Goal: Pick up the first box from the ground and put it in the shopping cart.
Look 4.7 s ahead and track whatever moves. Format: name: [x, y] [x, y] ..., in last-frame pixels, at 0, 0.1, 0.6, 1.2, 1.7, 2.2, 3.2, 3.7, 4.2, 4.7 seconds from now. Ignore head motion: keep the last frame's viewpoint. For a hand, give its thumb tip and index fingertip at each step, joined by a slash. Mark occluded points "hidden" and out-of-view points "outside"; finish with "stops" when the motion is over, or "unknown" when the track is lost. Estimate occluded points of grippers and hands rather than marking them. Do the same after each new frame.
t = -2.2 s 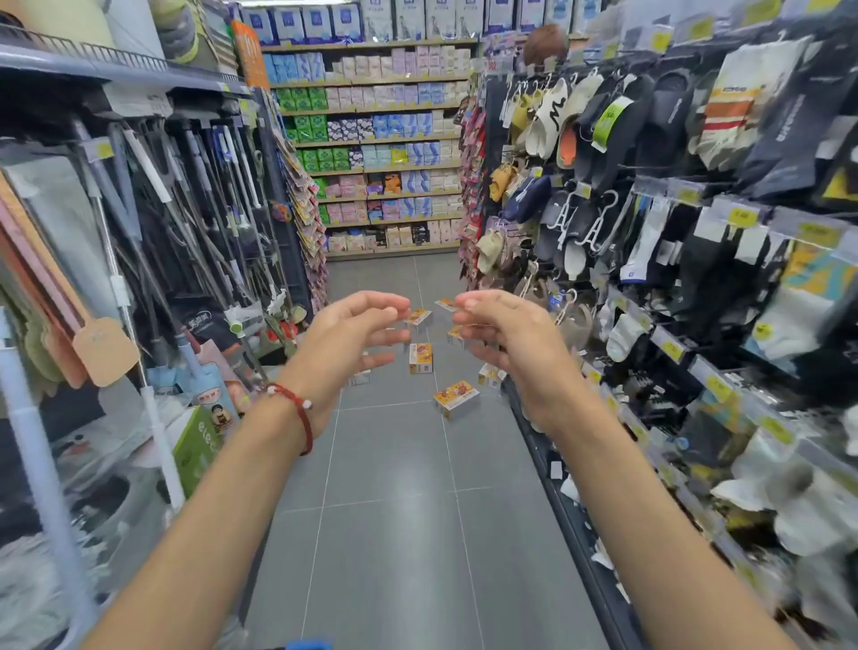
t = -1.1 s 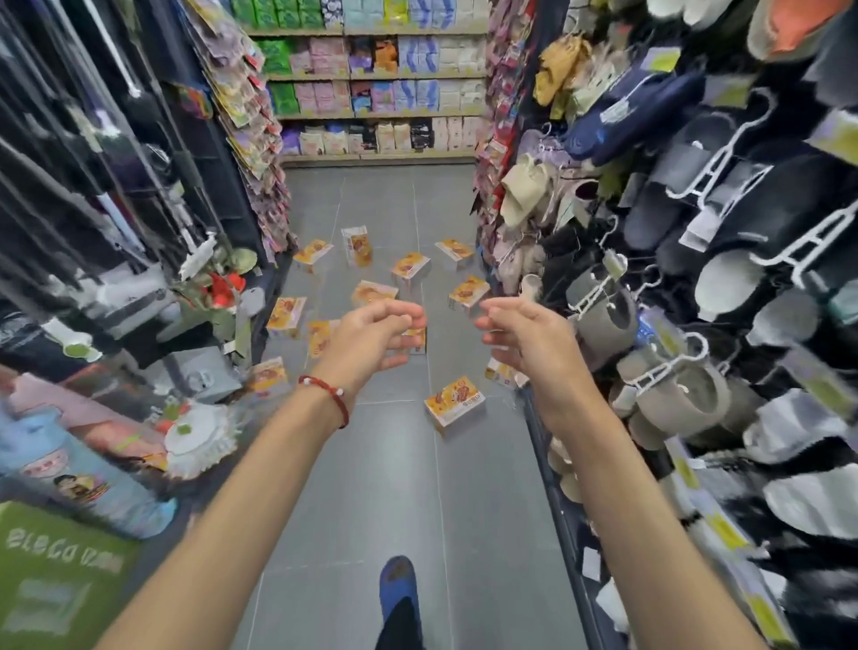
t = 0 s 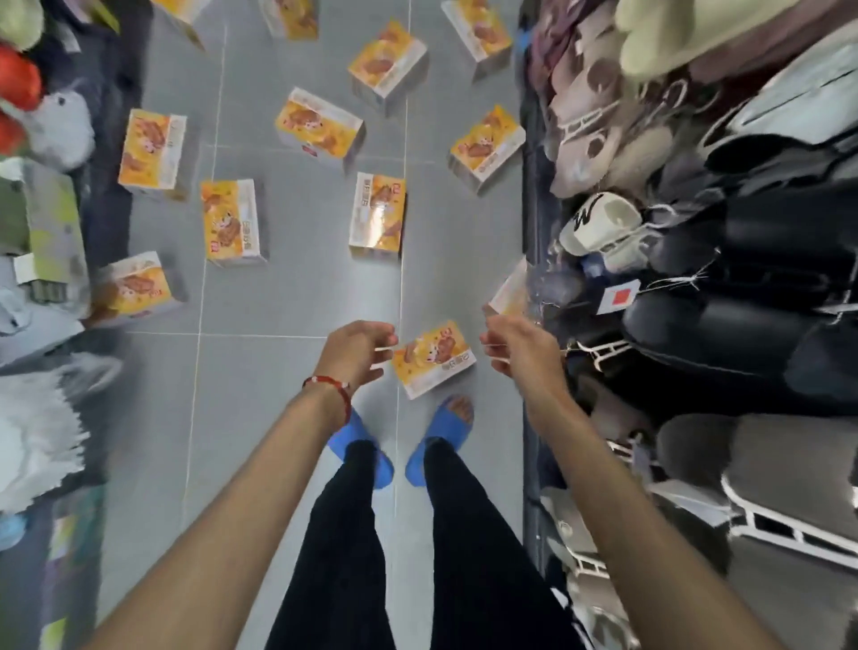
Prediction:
yellow and white snack box: [433, 358] [433, 358] [433, 358] [427, 359] [402, 360] [310, 383] outside outside outside outside
left hand: [388, 335]/[397, 329] [385, 340]/[391, 336] [387, 361]/[387, 368] [390, 341]/[393, 349] [356, 353]/[352, 344] [243, 372]/[234, 356] outside outside outside outside
right hand: [489, 323]/[482, 332] [479, 330]/[472, 334] [452, 335]/[456, 340] [445, 321]/[452, 336] [431, 329]/[443, 337] [357, 371]/[366, 326] [83, 599]/[71, 497] outside outside outside

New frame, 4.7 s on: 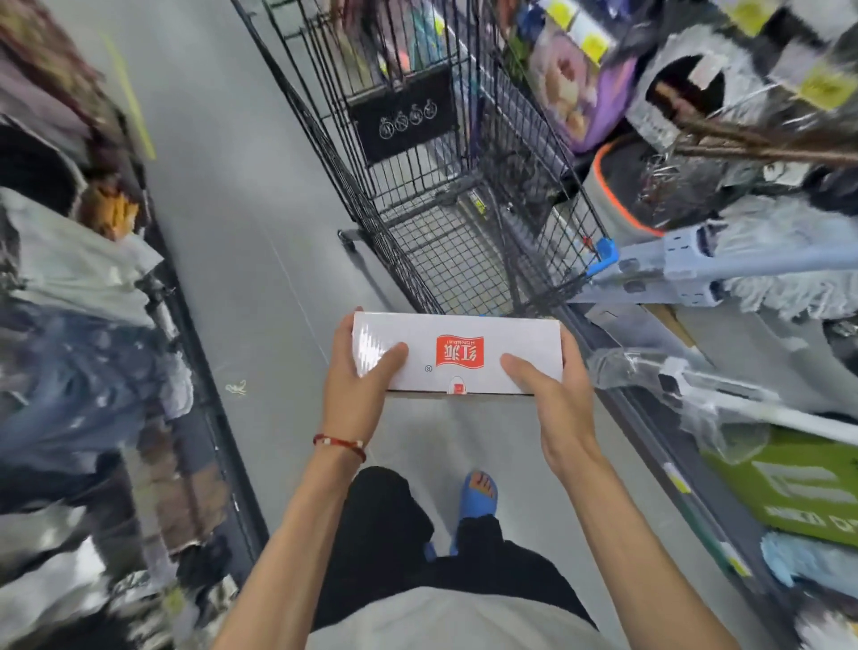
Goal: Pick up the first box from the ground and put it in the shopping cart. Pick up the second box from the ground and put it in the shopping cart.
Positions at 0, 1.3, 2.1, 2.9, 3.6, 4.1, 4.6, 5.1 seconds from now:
yellow and white snack box: [457, 354] [416, 117] [394, 219] [385, 219] [386, 192] [386, 192] hidden hidden
left hand: [400, 345]/[368, 313] [391, 83]/[385, 87] [384, 189]/[385, 180] [380, 184]/[381, 182] [406, 157]/[421, 154] [431, 272]/[447, 278] [515, 561]/[527, 578] outside
right hand: [504, 362]/[530, 326] [434, 129]/[468, 126] [399, 226]/[428, 239] [396, 228]/[427, 239] [415, 187]/[430, 183] [405, 354]/[423, 352] outside outside

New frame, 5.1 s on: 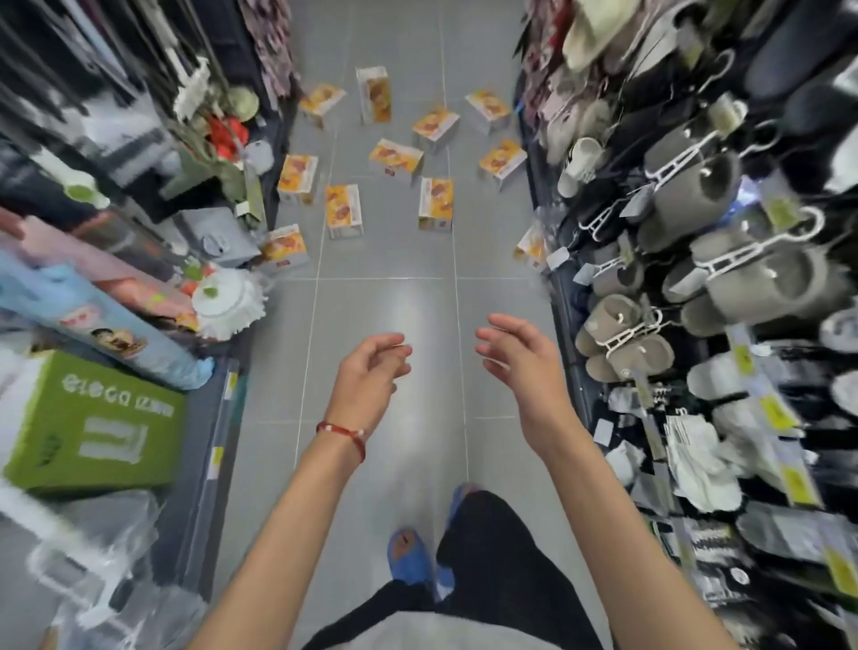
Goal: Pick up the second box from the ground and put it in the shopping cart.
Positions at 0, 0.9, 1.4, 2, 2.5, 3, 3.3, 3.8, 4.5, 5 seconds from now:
yellow and white snack box: [436, 202] [436, 202] [436, 202] [436, 202] [436, 202] [436, 202] [436, 202] [437, 203] [437, 150] [459, 97]
left hand: [400, 353]/[407, 340] [423, 30]/[428, 24] outside outside [441, 24]/[445, 33] [438, 103]/[439, 105] [443, 150]/[439, 156] [453, 183]/[448, 183] [457, 117]/[446, 124] [469, 58]/[474, 66]
right hand: [494, 340]/[488, 323] [489, 36]/[486, 31] outside outside [475, 27]/[478, 31] [452, 118]/[451, 122] [445, 170]/[446, 167] [453, 209]/[447, 211] [462, 146]/[455, 167] [475, 94]/[475, 109]

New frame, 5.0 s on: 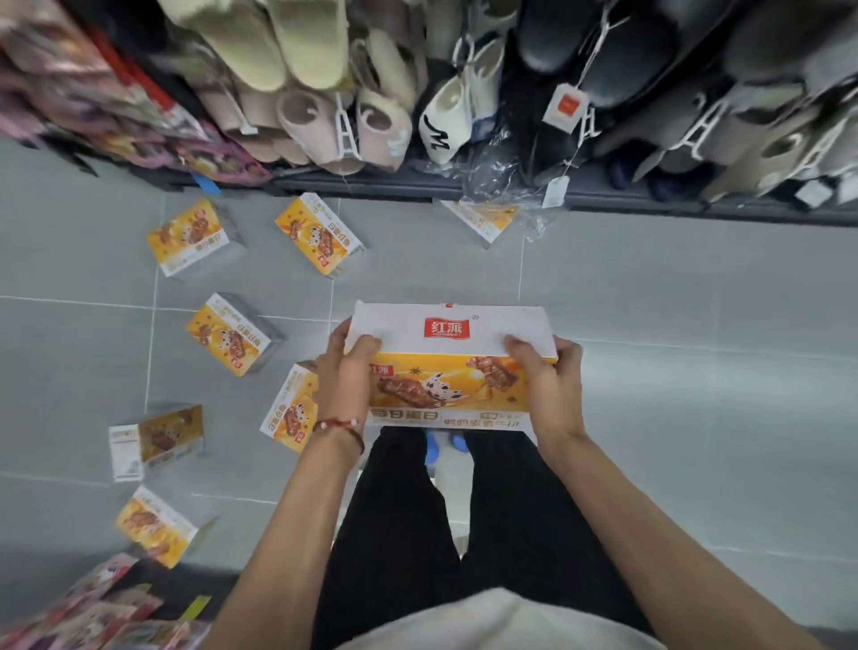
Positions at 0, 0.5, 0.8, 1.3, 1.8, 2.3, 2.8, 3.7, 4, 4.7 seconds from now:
yellow and white snack box: [449, 366] [548, 334] [659, 391] outside outside outside outside outside outside outside
left hand: [377, 340]/[362, 319] [491, 288]/[487, 221] [654, 316]/[646, 263] outside outside outside outside outside unknown
right hand: [509, 346]/[534, 347] [652, 360]/[679, 330] [814, 480]/[820, 435] outside outside outside outside outside outside outside

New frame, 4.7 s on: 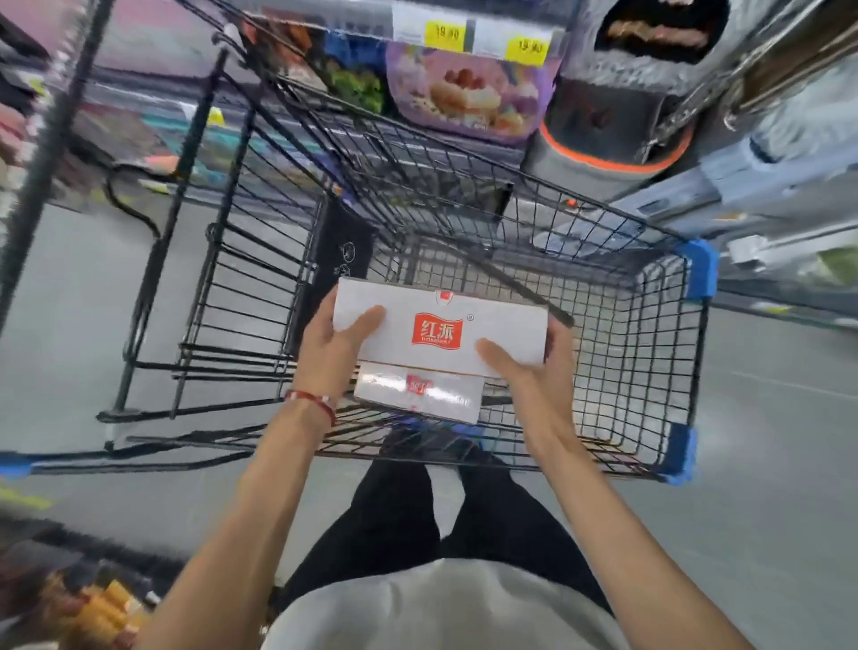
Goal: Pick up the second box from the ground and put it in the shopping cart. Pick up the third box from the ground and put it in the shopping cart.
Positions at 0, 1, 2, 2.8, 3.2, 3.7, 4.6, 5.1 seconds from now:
yellow and white snack box: [440, 331] [430, 354] [439, 335] [439, 335] hidden hidden hidden hidden
left hand: [379, 314]/[370, 293] [395, 330]/[386, 326] [431, 367]/[424, 339] outside outside outside outside outside
right hand: [478, 351]/[525, 316] [451, 354]/[487, 341] [535, 410]/[543, 394] outside outside outside outside outside

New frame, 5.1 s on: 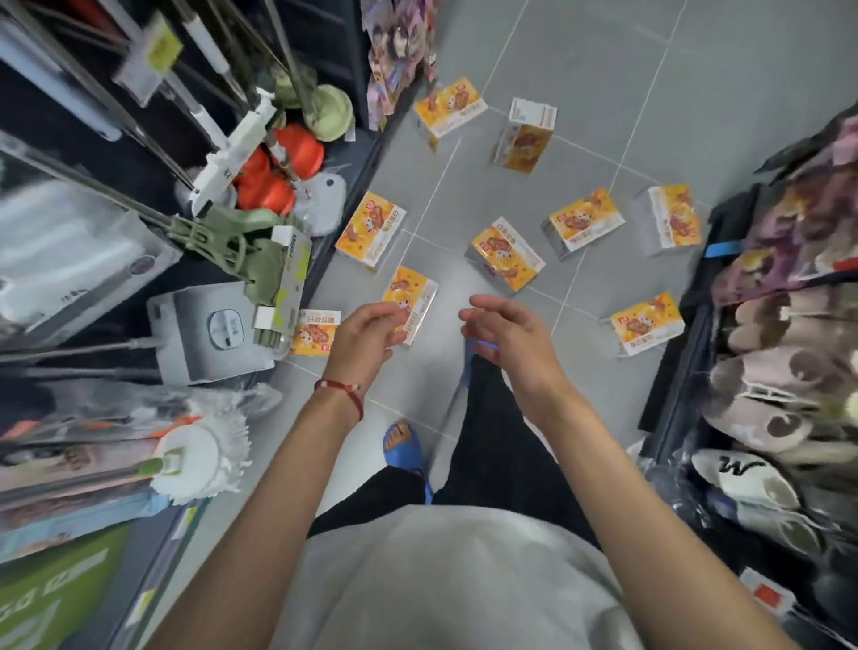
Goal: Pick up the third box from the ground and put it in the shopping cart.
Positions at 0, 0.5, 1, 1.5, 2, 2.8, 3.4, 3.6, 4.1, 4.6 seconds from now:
yellow and white snack box: [410, 303] [410, 303] [410, 303] [410, 303] [406, 306] [415, 312] [388, 361] [395, 386] [420, 494] outside
left hand: [398, 317]/[405, 309] [375, 238]/[369, 229] [364, 296]/[359, 284] [395, 315]/[397, 318] [374, 313]/[377, 332] [368, 324]/[380, 338] [375, 416]/[371, 434] [406, 452]/[379, 469] [449, 583]/[443, 619] outside
right hand: [473, 315]/[467, 302] [440, 186]/[430, 185] [406, 202]/[396, 201] [411, 251]/[417, 258] [395, 272]/[408, 277] [390, 276]/[406, 273] [382, 318]/[369, 297] [387, 342]/[348, 321] [398, 457]/[328, 455] outside

